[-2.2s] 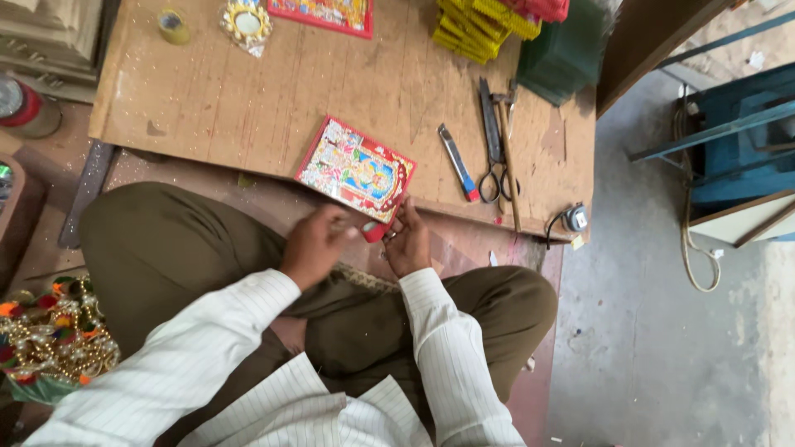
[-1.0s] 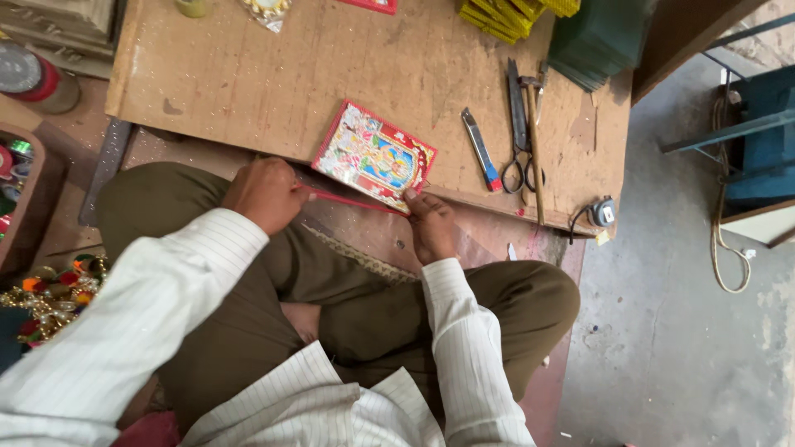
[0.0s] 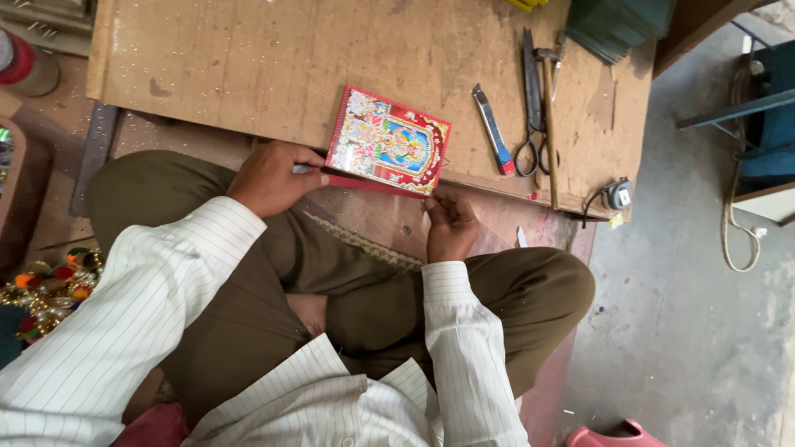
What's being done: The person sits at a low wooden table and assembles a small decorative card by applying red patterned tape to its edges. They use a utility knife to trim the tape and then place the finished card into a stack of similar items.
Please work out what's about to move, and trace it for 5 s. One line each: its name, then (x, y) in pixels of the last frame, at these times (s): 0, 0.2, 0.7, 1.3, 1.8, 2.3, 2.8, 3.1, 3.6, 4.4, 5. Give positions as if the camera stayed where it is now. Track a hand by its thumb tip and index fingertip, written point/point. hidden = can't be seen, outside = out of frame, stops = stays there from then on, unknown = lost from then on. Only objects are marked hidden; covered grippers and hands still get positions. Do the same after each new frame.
red-edged deity card with blue centre: (389, 142) (389, 141) (389, 144) (387, 144) (386, 146) (388, 145) (404, 149) (412, 115) (406, 143) (404, 152) (378, 149)
red patterned tape roll: hidden hidden hidden hidden (314, 191) (315, 192) (341, 211) (428, 211) (421, 140) (443, 174) (457, 167)
left hand: (326, 180)/(319, 164) (326, 177)/(318, 165) (329, 176)/(320, 169) (327, 175)/(319, 170) (329, 181)/(327, 182) (329, 178)/(328, 179) (359, 193)/(356, 198) (365, 164)/(357, 140) (392, 124)/(401, 121) (407, 135)/(396, 135) (387, 89)/(379, 88)
right hand: (428, 201)/(435, 193) (432, 198)/(440, 194) (433, 196)/(438, 192) (435, 196)/(441, 189) (428, 182)/(434, 181) (343, 178)/(351, 176) (382, 179)/(388, 171) (422, 170)/(428, 167) (418, 147)/(419, 138) (430, 141)/(429, 144) (409, 172)/(406, 146)

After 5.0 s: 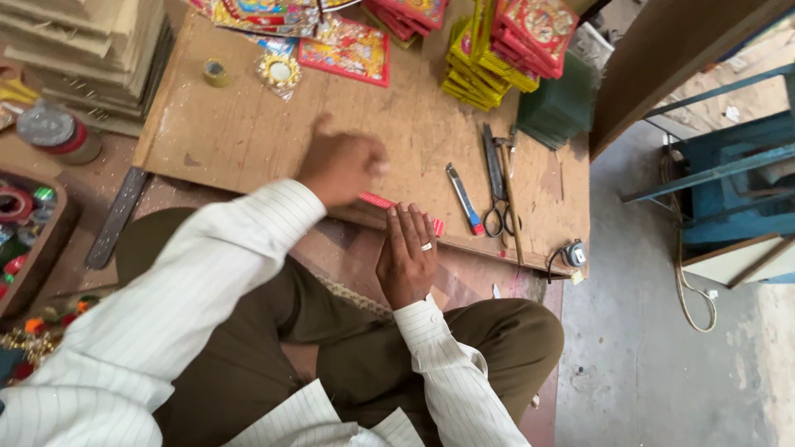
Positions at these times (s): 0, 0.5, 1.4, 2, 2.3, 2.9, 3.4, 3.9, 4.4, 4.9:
red-edged deity card with blue centre: (370, 210) (356, 202) (347, 199) (385, 198) (349, 189) (341, 187) (369, 197) (341, 182) stops
red patterned tape roll: (436, 227) (436, 227) (436, 227) (436, 207) (430, 211) (436, 214) (439, 208) (441, 204) (443, 200) (445, 196)
utility knife with red end: (465, 199) (465, 199) (465, 199) (465, 199) (465, 199) (465, 199) (465, 199) (465, 199) (455, 190) (472, 217)
left hand: (377, 164)/(371, 163) (333, 173)/(332, 177) (335, 163)/(338, 157) (368, 197)/(389, 179) (416, 214)/(421, 204) (405, 207)/(403, 201) (317, 180)/(315, 171) (440, 208)/(435, 196) (440, 206)/(436, 193) (455, 181)/(449, 192)
right hand: (396, 229)/(393, 207) (389, 228)/(394, 206) (368, 196)/(368, 184) (443, 205)/(441, 192) (443, 208)/(439, 201) (428, 205)/(438, 199) (427, 201)/(438, 194) (419, 204)/(464, 188) (446, 208)/(461, 193) (478, 217)/(472, 213)

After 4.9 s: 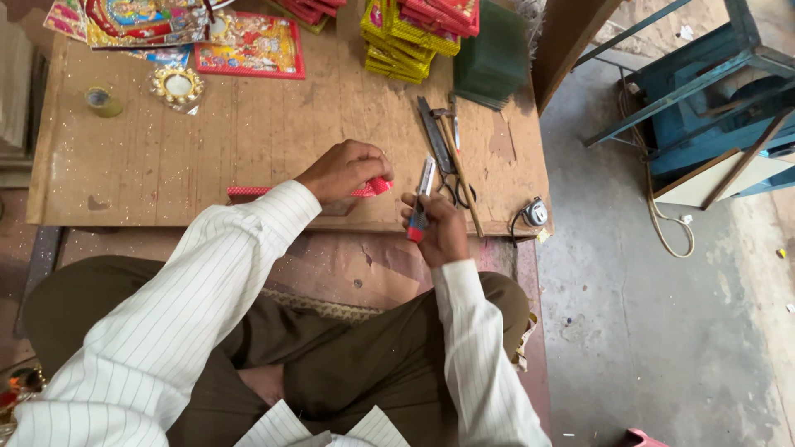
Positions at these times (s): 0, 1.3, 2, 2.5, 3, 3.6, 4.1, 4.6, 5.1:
red-edged deity card with blue centre: (267, 195) (253, 196) (254, 194) (312, 205) (336, 213) (326, 269) (316, 341) (326, 338) (314, 274)
red patterned tape roll: (378, 186) hidden (398, 186) (387, 154) (293, 161) (195, 168) stops
utility knife with red end: (421, 199) (385, 240) (379, 255) (404, 178) (414, 190) stops
left hand: (388, 167)/(388, 179) (402, 193)/(390, 197) (406, 201)/(406, 179) (384, 157)/(396, 138) (213, 151)/(212, 148) (344, 224)/(355, 219) (345, 266)/(349, 261) (346, 269)/(350, 260) (287, 193)/(290, 194)
right hand: (427, 198)/(421, 194) (385, 257)/(391, 228) (384, 270)/(389, 243) (383, 203)/(400, 177) (356, 217)/(361, 209) (348, 264)/(349, 255) (351, 303)/(353, 302) (357, 303)/(361, 302) (365, 253)/(349, 256)

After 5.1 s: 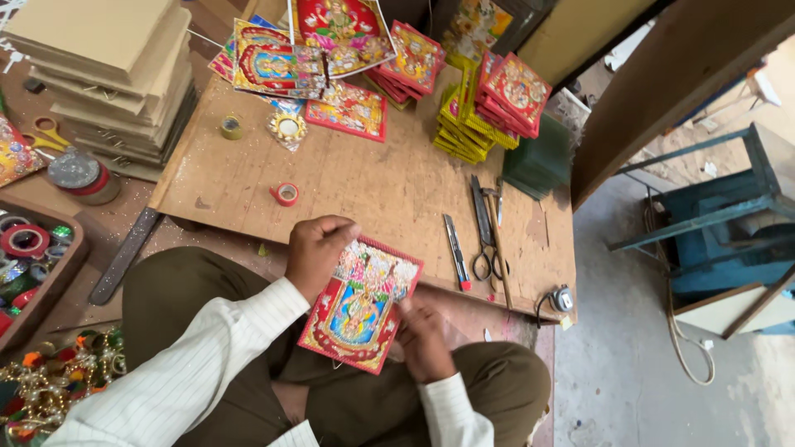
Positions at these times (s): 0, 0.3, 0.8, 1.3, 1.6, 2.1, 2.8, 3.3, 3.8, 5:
red-edged deity card with blue centre: (361, 304) (384, 229) (383, 206) (383, 206) (383, 206) (383, 206) (383, 206) (383, 206) hidden hidden
red-edged orange deity card: (347, 110) (347, 110) (347, 110) (347, 110) (347, 110) (347, 110) (347, 110) (358, 122) (396, 197) (406, 201)
gold beaded tealight holder in plastic: (287, 127) (287, 127) (287, 127) (294, 122) (296, 127) (265, 105) (103, 25) (103, 25) (103, 25) hidden
small shiny gold packet: hidden hidden hidden (343, 90) (372, 107) (317, 99) hidden hidden hidden hidden
left hand: (356, 229)/(356, 230) (345, 169)/(340, 157) (291, 134)/(275, 113) (295, 150)/(287, 118) (308, 150)/(297, 115) (291, 120)/(299, 114) (320, 133)/(314, 126) (329, 138)/(319, 112) (382, 224)/(362, 193) (377, 202)/(371, 207)
right hand: (408, 297)/(392, 296) (412, 242)/(400, 236) (399, 224)/(400, 235) (335, 96)/(347, 82) (364, 103)/(365, 97) (312, 74)/(315, 69) (345, 100)/(360, 91) (389, 132)/(396, 128) (447, 213)/(453, 201) (426, 223)/(433, 209)

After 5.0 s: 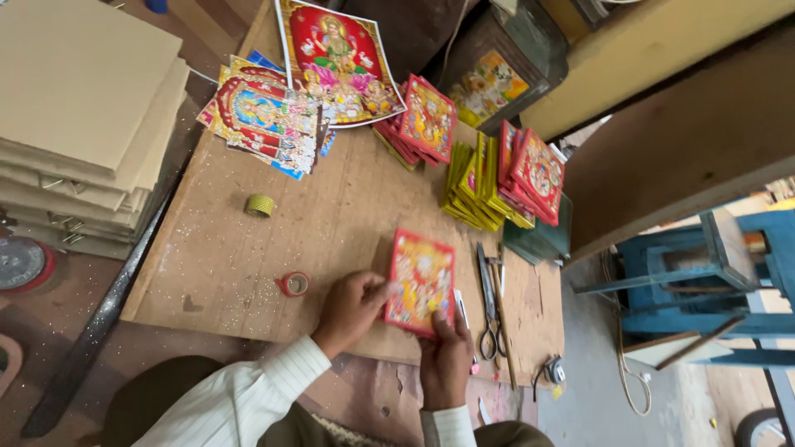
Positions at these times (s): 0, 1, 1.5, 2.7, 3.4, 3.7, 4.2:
red-edged orange deity card: (420, 282) (436, 113) stops
large red goddess print: (338, 62) (338, 62) (338, 62) outside hidden hidden hidden
left hand: (391, 285)/(381, 287) (374, 263)/(374, 248) (352, 248)/(349, 231) unknown
right hand: (441, 307)/(444, 287) (394, 145)/(408, 133) (333, 160)/(347, 149) (388, 41)/outside unknown

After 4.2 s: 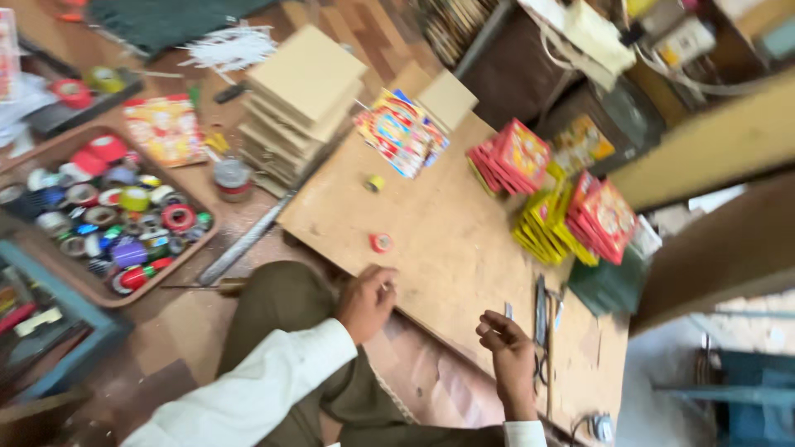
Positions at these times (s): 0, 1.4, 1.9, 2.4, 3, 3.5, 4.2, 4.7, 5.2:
yellow patterned tape roll: (375, 184) (327, 211) (320, 214) (320, 214) (320, 214) (320, 214) (320, 214) hidden hidden
plain beige backing board: (307, 75) (307, 75) (307, 75) (314, 71) (448, 278) (429, 287) stops
left hand: (393, 287)/(395, 276) (316, 220)/(325, 212) (291, 157)/(285, 132) (314, 120)/(260, 66) (415, 324)/(425, 274) (407, 335)/(408, 286) (402, 334)/(402, 298) (393, 152)/(375, 118) (379, 124)/(365, 104)
right hand: (483, 326)/(485, 312) (458, 347)/(464, 331) (459, 347)/(466, 333) (460, 344)/(464, 331) (464, 348)/(472, 333) (467, 297)/(484, 275) (420, 347)/(442, 305) (420, 332)/(438, 300) (430, 317)/(443, 293)

